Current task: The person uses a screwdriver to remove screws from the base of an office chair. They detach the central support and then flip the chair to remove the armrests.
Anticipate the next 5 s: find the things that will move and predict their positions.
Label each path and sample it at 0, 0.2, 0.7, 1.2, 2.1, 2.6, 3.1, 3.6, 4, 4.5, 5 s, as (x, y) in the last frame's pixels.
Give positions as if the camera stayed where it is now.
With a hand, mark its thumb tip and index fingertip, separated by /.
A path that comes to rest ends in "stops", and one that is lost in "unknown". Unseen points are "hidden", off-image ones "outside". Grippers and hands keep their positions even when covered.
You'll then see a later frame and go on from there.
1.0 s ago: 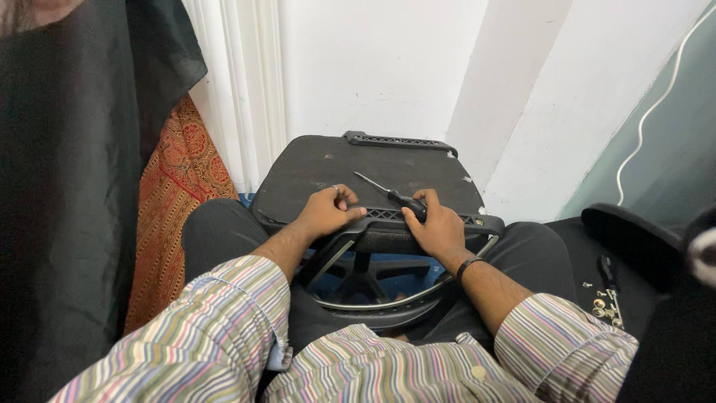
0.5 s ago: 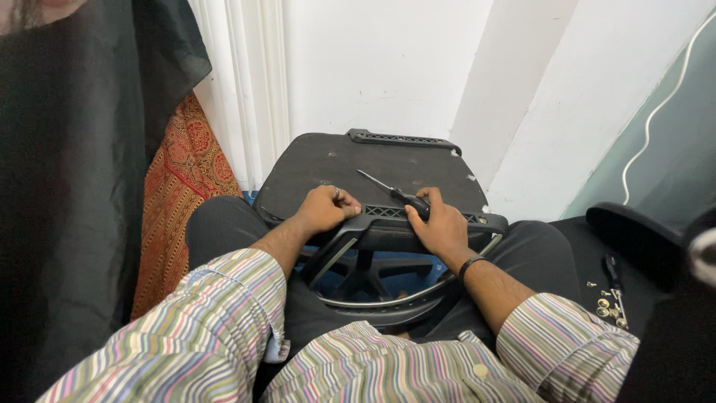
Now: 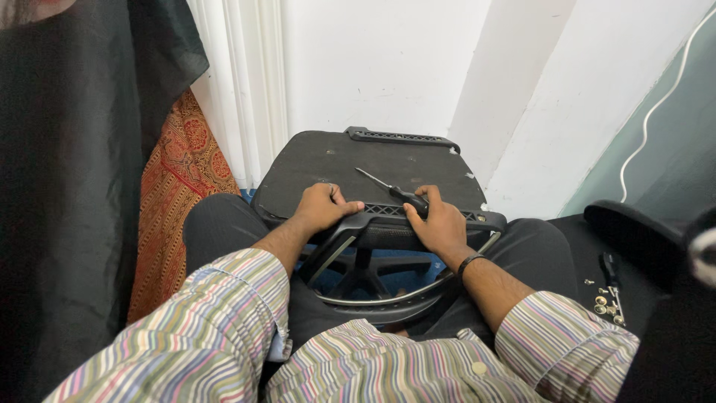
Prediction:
black-handled screwdriver: (394, 189) (394, 190) (392, 188) (393, 188) (393, 189) (393, 187) (400, 189) (469, 198) (527, 218) (487, 205) (472, 180)
small metal screw: hidden hidden (354, 205) hidden hidden (381, 180) (425, 180) (566, 216) hidden hidden hidden
left hand: (355, 208)/(337, 212) (361, 210)/(360, 206) (362, 212)/(360, 193) (360, 207)/(356, 205) (363, 187)/(348, 198) (377, 167)/(382, 183) (430, 168)/(432, 185) (503, 207)/(502, 212) (558, 254)/(554, 247) (496, 211)/(499, 194) (470, 156)/(477, 168)
right hand: (408, 206)/(420, 194) (407, 206)/(420, 193) (406, 205)/(419, 193) (407, 205)/(420, 192) (409, 206)/(422, 194) (399, 204)/(408, 186) (428, 184)/(428, 178) (566, 221)/(569, 220) (590, 296)/(589, 292) (605, 264)/(607, 261) (489, 212)/(483, 173)

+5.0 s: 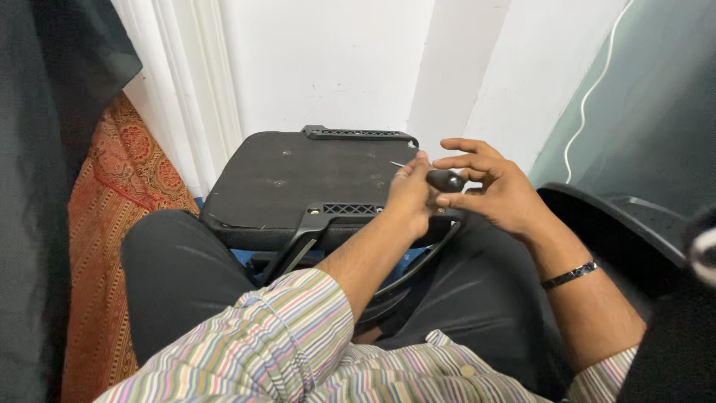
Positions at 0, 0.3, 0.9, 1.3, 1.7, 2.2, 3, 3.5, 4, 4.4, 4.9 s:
black-handled screwdriver: (426, 175) (462, 171) (486, 163) (478, 157) (477, 156) (476, 157) (472, 151) (474, 152) (471, 151) (469, 153) (465, 146)
left hand: (422, 152)/(430, 162) (439, 188)/(419, 181) (404, 249)/(390, 201) (403, 249)/(391, 199) (401, 250)/(391, 199) (402, 251)/(390, 200) (402, 250)/(393, 201) (400, 251)/(392, 200) (400, 251)/(392, 200) (401, 251)/(393, 200) (437, 172)/(424, 159)
right hand: (441, 205)/(432, 167) (503, 131)/(508, 120) (515, 111)/(528, 91) (499, 100)/(510, 79) (497, 100)/(506, 80) (498, 103)/(503, 86) (474, 102)/(492, 72) (476, 105)/(496, 75) (474, 104)/(494, 72) (470, 109)/(489, 73) (459, 100)/(476, 70)

